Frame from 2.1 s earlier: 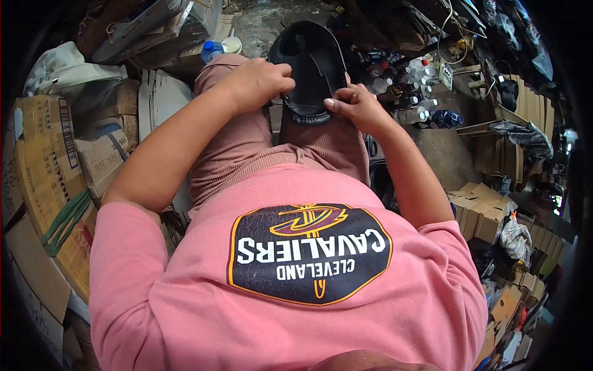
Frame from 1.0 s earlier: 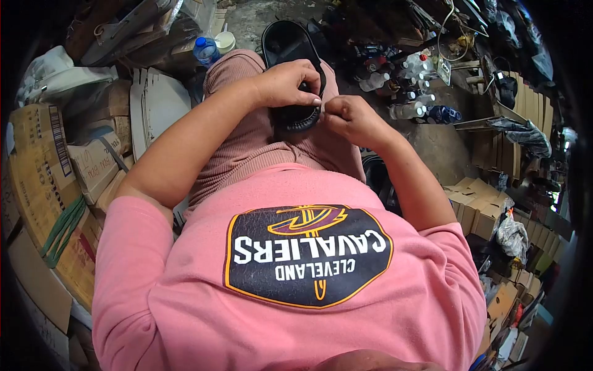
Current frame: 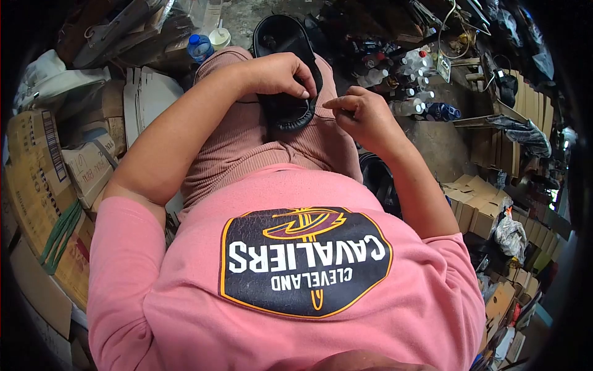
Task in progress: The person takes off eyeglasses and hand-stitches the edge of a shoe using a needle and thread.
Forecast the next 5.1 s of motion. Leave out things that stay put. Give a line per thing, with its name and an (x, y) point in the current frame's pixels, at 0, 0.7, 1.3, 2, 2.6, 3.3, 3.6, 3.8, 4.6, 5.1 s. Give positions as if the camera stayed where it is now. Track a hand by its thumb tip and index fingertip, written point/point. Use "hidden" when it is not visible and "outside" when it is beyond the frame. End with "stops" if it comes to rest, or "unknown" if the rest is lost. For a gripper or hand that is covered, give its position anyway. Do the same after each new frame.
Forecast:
steel sewing needle: (318, 106) (314, 107) (307, 104) (277, 115) (296, 108) (304, 111) (305, 108) (306, 108) hidden hidden
black sewing thread: (322, 117) (307, 108) (302, 105) (286, 103) (289, 96) (208, 104) (210, 105) (212, 102) (326, 113) (309, 108)
left hand: (305, 100)/(311, 97) (301, 104)/(311, 99) (296, 103)/(309, 92) (244, 109)/(266, 101) (276, 108)/(285, 105) (284, 112)/(293, 110) (286, 111)/(289, 103) (297, 111)/(296, 108) (288, 107)/(292, 105) (289, 108)/(292, 104)
right hand: (341, 116)/(329, 106) (334, 115)/(320, 105) (316, 111)/(312, 101) (326, 128)/(309, 115) (330, 111)/(314, 108) (327, 118)/(311, 112) (316, 116)/(309, 105) (312, 112)/(311, 107) (351, 113)/(351, 113) (326, 111)/(320, 108)

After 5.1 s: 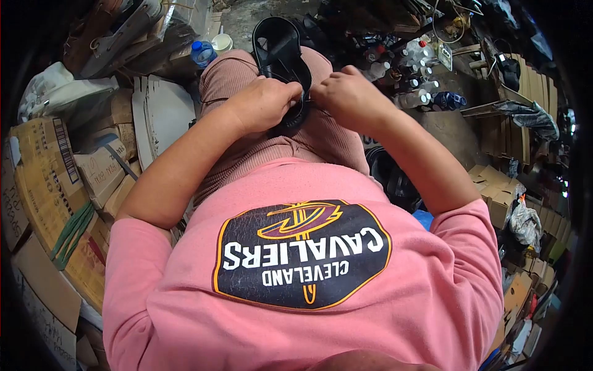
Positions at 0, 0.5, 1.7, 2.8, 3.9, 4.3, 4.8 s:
black sewing thread: (309, 100) (299, 100) (321, 103) (223, 68) (287, 84) (279, 99) (317, 100)
left hand: (289, 102)/(293, 98) (175, 98)/(179, 94) (294, 94)/(302, 79) (290, 105)/(303, 98) (207, 38)/(211, 64) (171, 57)/(167, 85) (260, 95)/(269, 71)
right hand: (326, 101)/(320, 99) (386, 89)/(383, 89) (339, 97)/(333, 88) (320, 104)/(311, 104) (374, 117)/(376, 120) (383, 124)/(392, 133) (323, 80)/(309, 52)

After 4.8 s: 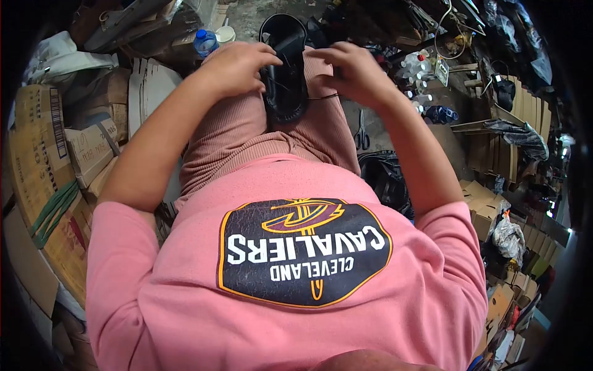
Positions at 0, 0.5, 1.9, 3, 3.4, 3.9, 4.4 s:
steel sewing needle: hidden (312, 45) (314, 48) (317, 100) (317, 101) (313, 98) (305, 99)
black sewing thread: (317, 97) (274, 91) hidden (308, 98) (307, 99) (305, 99) (294, 94)
left hand: (260, 87)/(272, 65) (254, 90)/(256, 72) (293, 76)/(301, 69) (302, 88)/(309, 87) (300, 89)/(310, 88) (299, 93)/(309, 90) (288, 76)/(303, 71)
right hand: (324, 79)/(315, 50) (293, 107)/(303, 98) (309, 86)/(322, 74) (343, 108)/(329, 97) (340, 106)/(327, 97) (335, 101)/(321, 94) (320, 103)/(314, 96)

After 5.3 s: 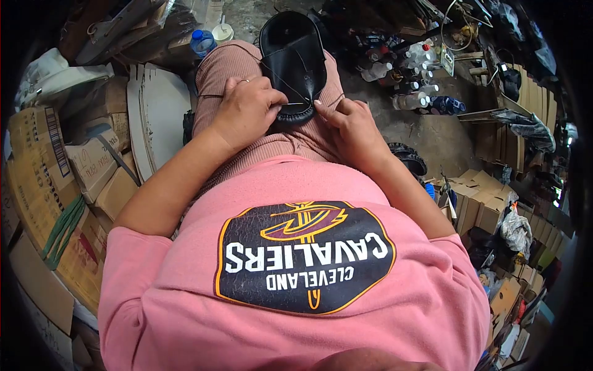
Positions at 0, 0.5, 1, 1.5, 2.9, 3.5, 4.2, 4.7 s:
steel sewing needle: (295, 104) (302, 100) (306, 101) (312, 98) hidden hidden (364, 116) hidden
black sewing thread: (295, 91) (297, 89) (298, 88) (302, 84) (330, 95) (298, 97) (289, 95) (293, 94)
left hand: (275, 106)/(281, 102) (281, 101)/(289, 97) (285, 102)/(294, 98) (285, 107)/(292, 98) (299, 94)/(297, 92) (245, 99)/(254, 97) (201, 98)/(204, 90) (63, 79)/(59, 70)
right hand: (336, 124)/(316, 106) (341, 105)/(320, 100) (338, 106)/(318, 99) (326, 110)/(316, 97) (358, 70)/(358, 65) (346, 101)/(338, 98) (375, 120)/(373, 118) (431, 152)/(430, 146)

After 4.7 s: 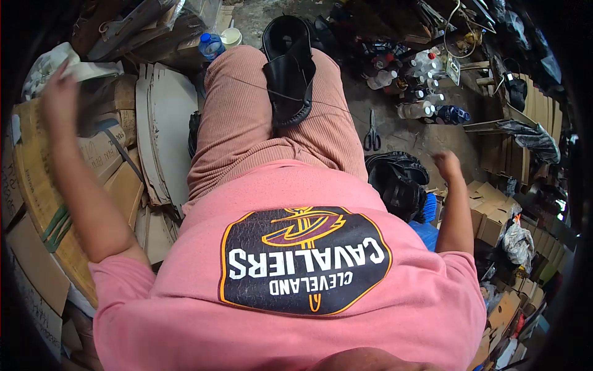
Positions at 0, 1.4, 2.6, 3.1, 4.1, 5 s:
black leather shoe: (289, 70) (290, 71) (288, 72) (288, 72) (301, 71) (301, 67)
steel sewing needle: hidden hidden hidden hidden (338, 80) (337, 52)
black sewing thread: (292, 98) hidden (298, 77) (295, 99) hidden (337, 107)
left hand: (74, 73)/(71, 64) (292, 106)/(309, 102) (237, 33)/(257, 43) (183, 82)/(188, 68) (268, 45)/(267, 36) (282, 82)/(284, 83)
right hand: (433, 161)/(432, 155) (324, 107)/(315, 107) (375, 126)/(378, 132) (426, 123)/(416, 118) (308, 104)/(323, 103) (316, 94)/(332, 94)

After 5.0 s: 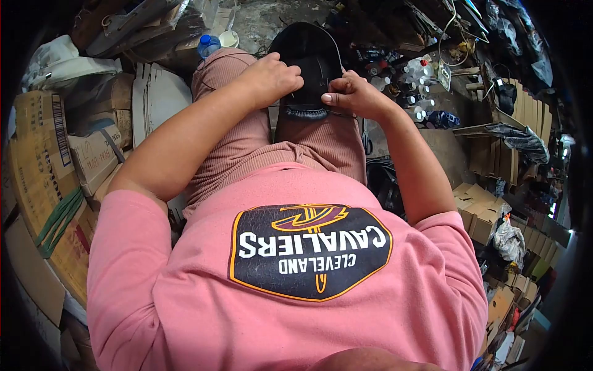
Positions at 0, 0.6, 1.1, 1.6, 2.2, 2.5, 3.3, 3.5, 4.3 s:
steel sewing needle: (340, 59) (321, 104) (326, 101) (323, 104) (317, 106) (315, 104) hidden hidden (306, 104)
black sewing thread: (338, 112) (333, 113) (328, 114) (326, 114) (309, 106) (308, 104) (300, 102) (296, 104) (306, 95)
left hand: (285, 86)/(286, 88) (316, 97)/(318, 84) (313, 94)/(317, 91) (308, 95)/(317, 94) (304, 96)/(315, 95) (305, 96)/(317, 94) (261, 93)/(267, 78) (206, 56)/(216, 47) (284, 101)/(295, 98)
right hand: (319, 99)/(334, 100) (318, 113)/(331, 111) (345, 117)/(338, 103) (343, 116)/(331, 106) (338, 118)/(326, 108) (337, 112)/(323, 105) (328, 112)/(321, 103) (329, 119)/(318, 109) (332, 108)/(318, 105)

